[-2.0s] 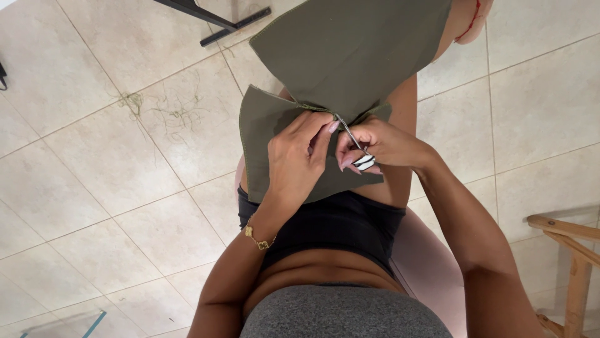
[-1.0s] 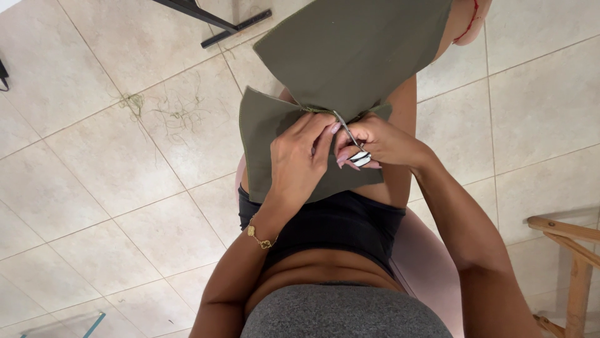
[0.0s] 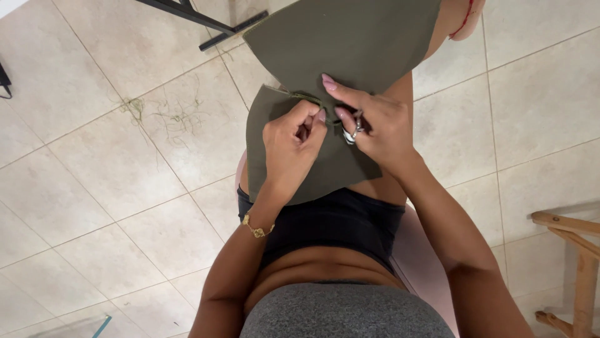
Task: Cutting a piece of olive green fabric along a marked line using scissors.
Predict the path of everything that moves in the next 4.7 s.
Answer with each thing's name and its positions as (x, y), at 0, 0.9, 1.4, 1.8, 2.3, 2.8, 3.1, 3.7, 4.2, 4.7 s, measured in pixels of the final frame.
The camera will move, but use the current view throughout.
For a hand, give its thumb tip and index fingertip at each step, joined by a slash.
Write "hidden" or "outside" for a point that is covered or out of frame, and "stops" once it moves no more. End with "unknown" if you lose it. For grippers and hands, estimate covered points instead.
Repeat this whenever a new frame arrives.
olive green fabric piece: (323, 89) (333, 91) (332, 90) (328, 89) (338, 94) (349, 84) (367, 94) (378, 134) (385, 158) (384, 153)
small metal scissors with striped ribbon: (356, 126) (341, 140) (349, 145) (362, 125) (369, 142) (379, 134) (394, 162) (453, 249) (412, 240) (423, 239)
left hand: (317, 116)/(320, 126) (320, 115)/(321, 133) (321, 116)/(321, 133) (317, 118)/(318, 136) (274, 92)/(274, 81) (339, 111)/(296, 132) (332, 108)/(335, 123) (380, 178)/(362, 143) (386, 188)/(371, 249) (384, 183)/(358, 249)
right hand: (339, 107)/(331, 93) (322, 163)/(328, 161) (330, 161)/(329, 158) (340, 105)/(339, 88) (347, 129)/(355, 116) (359, 119)/(365, 116) (391, 138)/(383, 138) (455, 316)/(402, 261) (412, 292)/(351, 243) (433, 286)/(352, 238)

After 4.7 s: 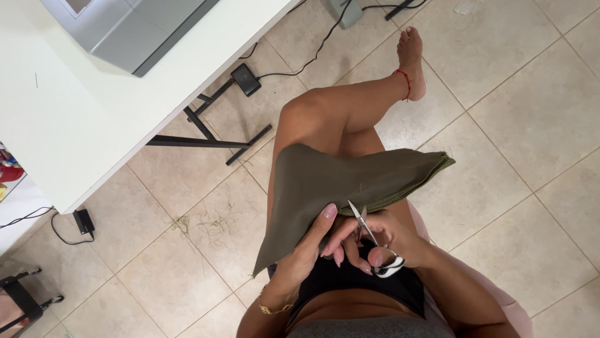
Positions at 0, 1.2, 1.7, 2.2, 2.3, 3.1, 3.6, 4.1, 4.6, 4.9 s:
olive green fabric piece: (328, 185) (331, 187) (320, 192) (303, 182) (305, 182) (311, 186) (309, 193) (313, 205) stops
small metal scissors with striped ribbon: (369, 234) (382, 239) (367, 212) (337, 191) (341, 193) (348, 183) (376, 218) (377, 231) stops
left hand: (333, 204)/(336, 260) (331, 209)/(333, 193) (340, 205)/(324, 182) (329, 188)/(324, 178) (339, 187)/(325, 177) (334, 194)/(330, 181) (316, 201)/(304, 182) (325, 224)/(314, 197) (325, 222)/(310, 200) (325, 212)/(318, 202)
right hand: (374, 259)/(329, 252) (394, 263)/(341, 269) (358, 200)/(367, 155) (336, 190)/(333, 157) (343, 192)/(341, 156) (338, 189)/(343, 177) (359, 203)/(367, 204) (360, 226)/(367, 237) stops

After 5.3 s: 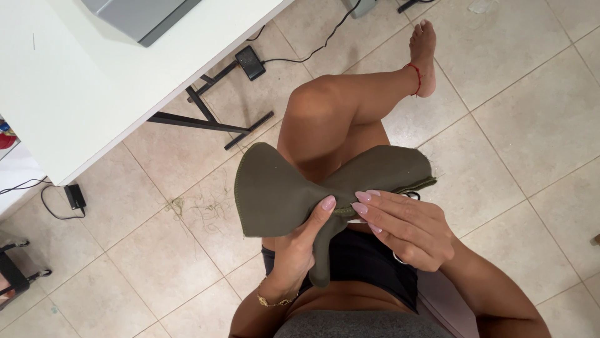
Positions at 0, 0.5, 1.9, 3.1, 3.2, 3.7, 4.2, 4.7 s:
left hand: (328, 199)/(327, 197) (329, 200)/(325, 203) (350, 213)/(349, 207) (343, 208)/(341, 205) (343, 207)/(341, 207) (342, 205)/(339, 205) (341, 205)/(339, 206) (340, 204)/(339, 201)

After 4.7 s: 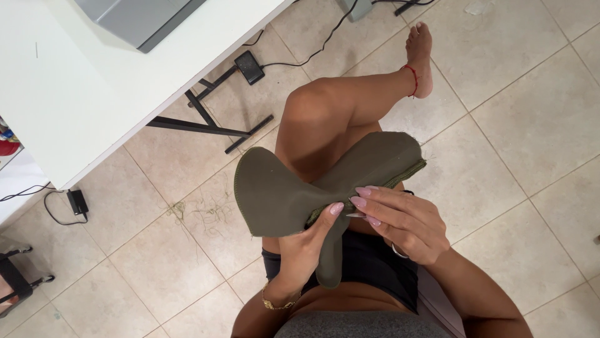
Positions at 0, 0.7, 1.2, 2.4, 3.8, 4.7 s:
small metal scissors with striped ribbon: (382, 218) (382, 216) (382, 217) (383, 217) (404, 206) (406, 236)
right hand: (363, 211)/(373, 217) (362, 212)/(374, 217) (361, 211)/(373, 217) (361, 214)/(375, 217) (368, 184)/(362, 186) (379, 223)/(378, 205)

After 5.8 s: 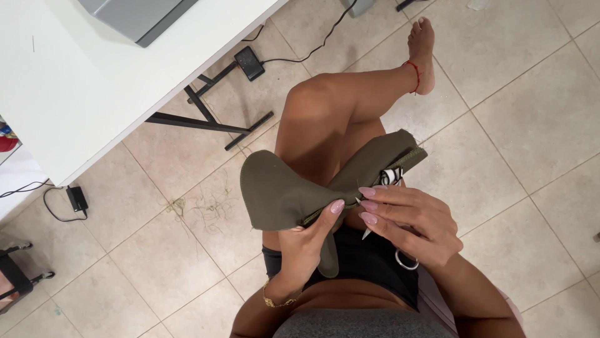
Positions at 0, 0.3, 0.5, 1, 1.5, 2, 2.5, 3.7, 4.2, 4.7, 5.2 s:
small metal scissors with striped ribbon: (384, 221) (384, 220) (384, 219) (387, 223) (387, 223) (383, 221) (385, 223) (385, 220) (384, 219) (425, 204) (386, 224)
right hand: (362, 212)/(371, 212) (362, 214)/(373, 209) (365, 214)/(372, 207) (368, 212)/(377, 220) (363, 216)/(372, 218) (363, 212)/(370, 217) (364, 213)/(372, 221) (361, 212)/(369, 217) (362, 212)/(370, 217) (396, 208)/(406, 214) (362, 215)/(372, 220)

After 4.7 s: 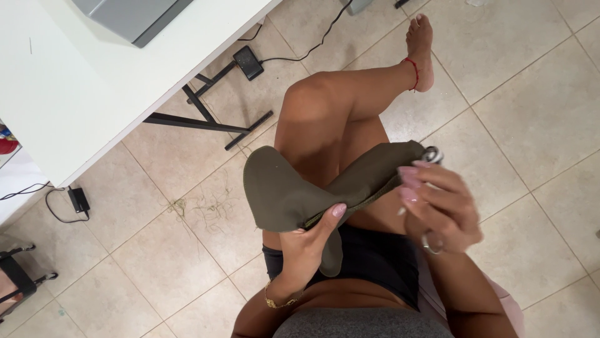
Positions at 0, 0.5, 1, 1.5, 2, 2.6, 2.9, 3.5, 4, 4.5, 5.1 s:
olive green fabric piece: (322, 196) (320, 196) (319, 196) (319, 195) (320, 195) (320, 195) (318, 194) (317, 192) (321, 189) (326, 184) (324, 182)
small metal scissors with striped ribbon: (422, 201) (383, 221) (380, 220) (381, 219) (377, 218) (379, 220) (428, 229) (401, 217) (393, 208) (401, 197) (447, 189)
left hand: (342, 208)/(336, 208) (340, 205)/(340, 206) (341, 206)/(340, 206) (341, 205)/(340, 203) (341, 206)/(339, 208) (341, 206)/(339, 208) (340, 206)/(336, 202) (351, 203)/(347, 201) (350, 200)/(350, 199) (357, 210)/(347, 181) (349, 201)/(337, 175)
right hand: (393, 206)/(403, 212) (359, 213)/(368, 218) (356, 212)/(365, 216) (356, 213)/(364, 216) (356, 207)/(362, 217) (356, 211)/(365, 221) (414, 223)/(395, 206) (374, 197)/(370, 194) (366, 186)/(353, 193) (372, 185)/(377, 193) (401, 158)/(401, 151)

